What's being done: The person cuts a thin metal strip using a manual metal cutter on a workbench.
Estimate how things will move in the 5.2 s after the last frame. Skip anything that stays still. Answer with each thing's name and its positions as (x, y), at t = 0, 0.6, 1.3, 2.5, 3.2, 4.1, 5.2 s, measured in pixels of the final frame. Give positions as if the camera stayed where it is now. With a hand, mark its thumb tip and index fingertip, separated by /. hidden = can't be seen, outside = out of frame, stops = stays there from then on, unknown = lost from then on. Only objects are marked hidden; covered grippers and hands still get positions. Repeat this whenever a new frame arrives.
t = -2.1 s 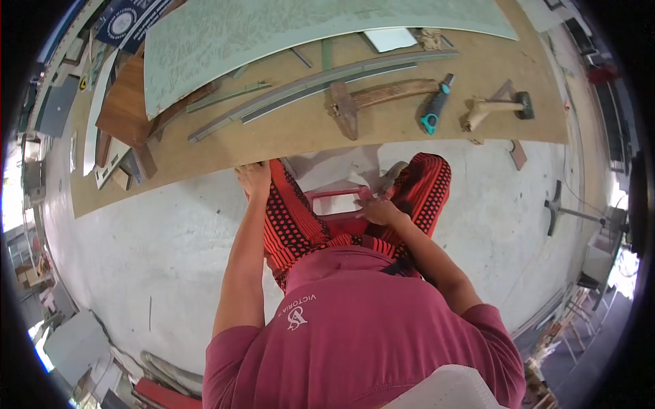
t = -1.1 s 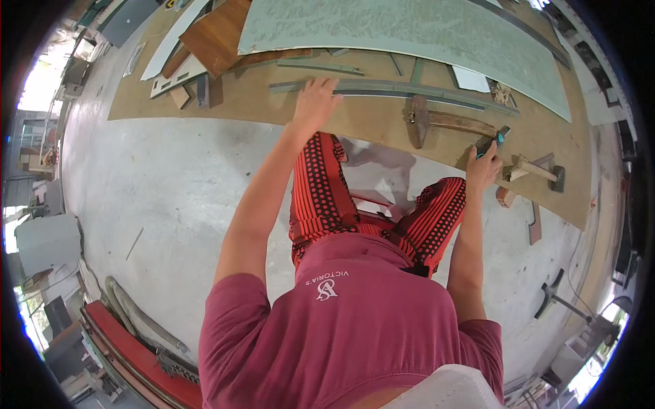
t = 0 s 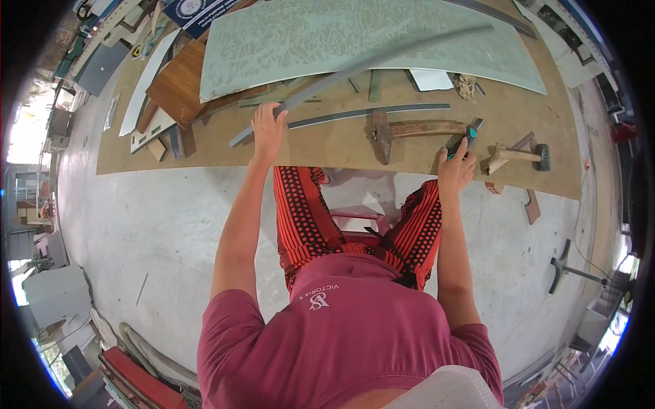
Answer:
teal and black utility knife: (466, 140) (467, 137) (465, 139) (326, 195) (338, 189) (303, 206) (356, 166)
long gray-green strip: (348, 71) (281, 52) (259, 79) stops
dark strip with white edges: (368, 111) (368, 111) (367, 102) (346, 129) (352, 133) (255, 175) (260, 169)
left hand: (285, 113)/(278, 105) (266, 88)/(255, 80) (301, 123)/(295, 112) (265, 161)/(290, 148) (272, 164)/(289, 156) (162, 227)/(186, 202) (159, 220)/(182, 194)
right hand: (445, 151)/(466, 139) (445, 150)/(466, 138) (446, 151)/(467, 140) (338, 226)/(335, 197) (347, 216)/(347, 188) (319, 235)/(314, 203) (354, 186)/(360, 164)

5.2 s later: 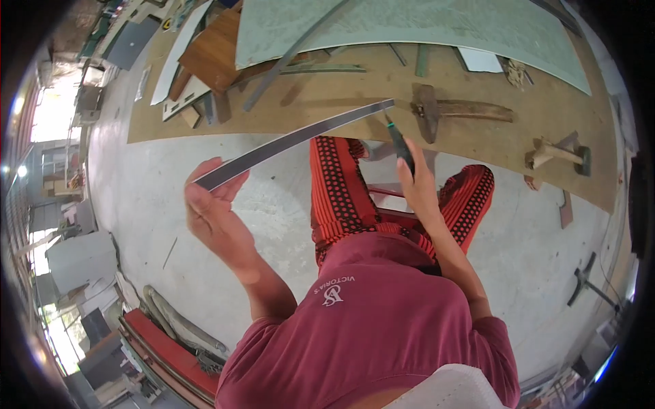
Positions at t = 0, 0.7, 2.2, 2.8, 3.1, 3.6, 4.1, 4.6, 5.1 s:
teal and black utility knife: (399, 142) (353, 168) (350, 190) (407, 139) (417, 139) (329, 180) (341, 174) (373, 149) (374, 155)
dark strip with white edges: (299, 136) (299, 134) (309, 142) (315, 136) (315, 129) (303, 129) (308, 131) (308, 133) (321, 127)
left hand: (182, 189)/(211, 162) (184, 187)/(217, 160) (205, 195)/(220, 169) (207, 198)/(217, 165) (200, 180)/(206, 153) (204, 172)/(194, 146) (207, 179)/(194, 153) stops
right hand: (397, 163)/(406, 140) (359, 202)/(362, 168) (376, 221)/(373, 178) (409, 161)/(416, 138) (419, 157)/(426, 139) (364, 214)/(356, 167) (367, 213)/(361, 170) (385, 180)/(389, 147) (385, 187)/(392, 153)

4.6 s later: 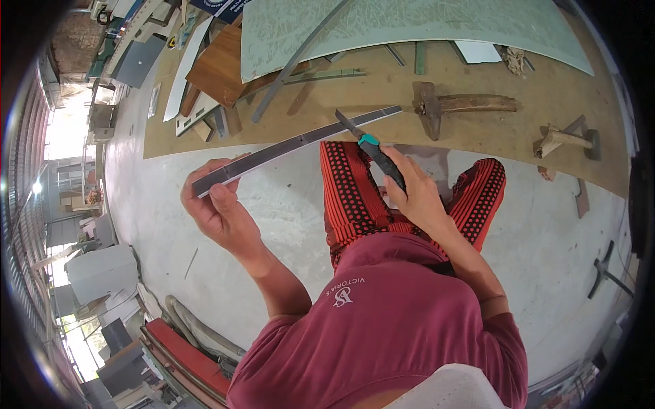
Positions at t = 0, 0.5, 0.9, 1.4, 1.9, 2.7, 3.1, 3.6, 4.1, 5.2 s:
teal and black utility knife: (372, 150) (374, 156) (534, 88) (551, 77) (554, 88) stops
dark strip with white edges: (301, 140) (312, 134) (335, 130) (376, 75) (434, 75) (439, 83) stops
left hand: (211, 189)/(202, 167) (208, 187)/(202, 165) (214, 164)/(214, 150) (273, 121)/(279, 112) (367, 81)/(369, 81) (346, 127)/(351, 118) (366, 157)/(365, 153) (441, 120)/(439, 109) (440, 38)/(446, 21) (507, 72)/(506, 46)
right hand: (387, 180)/(388, 147) (388, 186)/(391, 153) (527, 103)/(538, 93) (546, 86)/(557, 84) (477, 117)/(476, 97) (494, 121)/(488, 98) (486, 205)/(492, 194) (584, 162)/(588, 151) (518, 87)/(516, 77) (599, 98)/(600, 93)

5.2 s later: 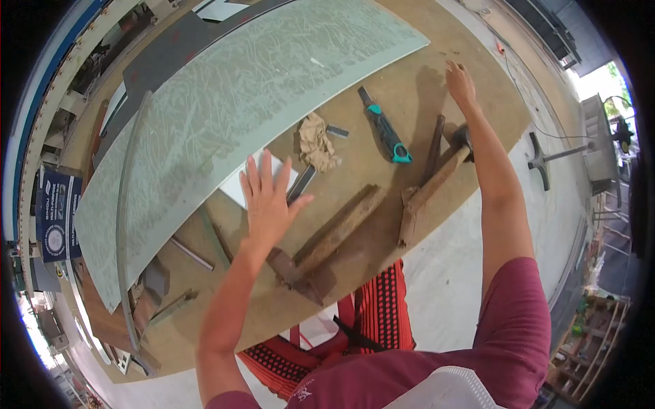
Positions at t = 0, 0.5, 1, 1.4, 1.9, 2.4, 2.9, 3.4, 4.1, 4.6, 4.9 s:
short gray-green strip: (170, 308) (170, 308) (170, 308) (170, 308) (170, 308) (176, 312) (178, 320) stops
left hand: (305, 197)/(285, 162) (306, 198)/(288, 159) (304, 204)/(283, 165) (305, 202)/(279, 168) (184, 316)/(180, 312) (160, 312)/(147, 305) (142, 305)/(140, 301) (135, 293)/(134, 291) (138, 300)/(135, 296) (175, 351)/(175, 346) (273, 391)/(270, 383)
right hand: (447, 71)/(445, 61) (455, 48)/(455, 47) (449, 52)/(456, 54) (418, 80)/(411, 76) (323, 328)/(317, 325) (279, 357)/(274, 353) (287, 380)/(283, 375) (322, 382)/(315, 378) (314, 382)/(307, 380) (311, 377)/(305, 375) (295, 370)/(286, 372)

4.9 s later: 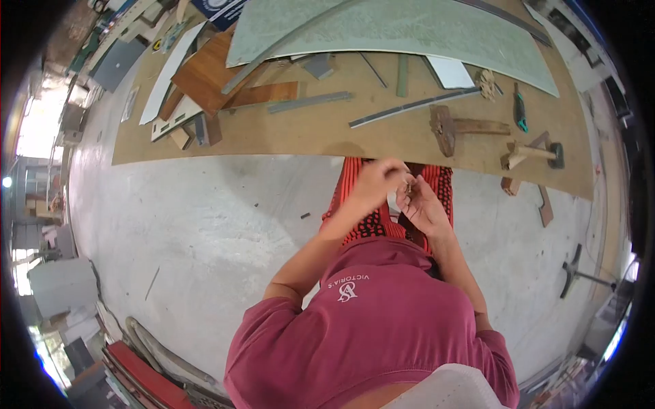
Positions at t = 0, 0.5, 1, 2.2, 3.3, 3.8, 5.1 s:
long gray-green strip: (289, 36) (289, 36) (289, 36) (307, 26) (428, 104) (419, 101) (420, 99)
left hand: (399, 174)/(399, 168) (414, 173)/(412, 165) (278, 66)/(275, 66) (271, 62)/(255, 60) (368, 121)/(362, 112) (368, 118)/(362, 108) (376, 101)/(377, 90)
right hand: (418, 179)/(405, 179) (413, 171)/(405, 170) (430, 166)/(424, 165) (431, 181)/(425, 186) (429, 173)/(427, 192) (447, 167)/(440, 178) (470, 132)/(471, 127)

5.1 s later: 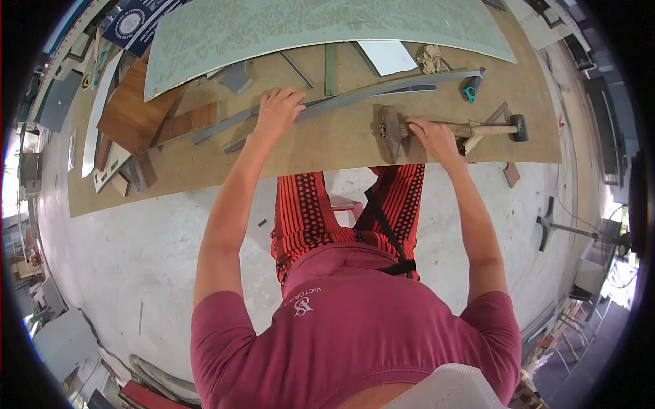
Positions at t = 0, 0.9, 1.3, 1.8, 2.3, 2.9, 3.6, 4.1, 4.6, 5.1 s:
long gray-green strip: (353, 95) (372, 106) (372, 106) (372, 106) (372, 106) (372, 106) (372, 106) (372, 106) (372, 106) (354, 93)
dark strip with white edges: (358, 95) (360, 97) (360, 79) (295, 97) (207, 102) stops
large pale green patterned panel: (322, 18) (322, 18) (322, 18) (322, 18) (322, 18) (333, 8) (321, 13) (309, 18) stops
small white sheet: (388, 57) (388, 57) (388, 57) (388, 57) (388, 57) (392, 57) (417, 43) (422, 34) stops
crumpled beige rag: (431, 59) (431, 59) (431, 59) (431, 59) (431, 59) (425, 50) (438, 37) (445, 31) stops
left hand: (301, 110)/(300, 97) (319, 103)/(317, 95) (322, 82)/(320, 77) (246, 118)/(244, 112) (185, 129)/(179, 125) (379, 76)/(384, 48) (410, 62)/(407, 30) (372, 64)/(361, 33) (313, 95)/(306, 72) (307, 111)/(303, 99)
right hand: (416, 125)/(416, 117) (449, 99)/(450, 92) (432, 93)/(432, 89) (430, 95)/(431, 91) stops

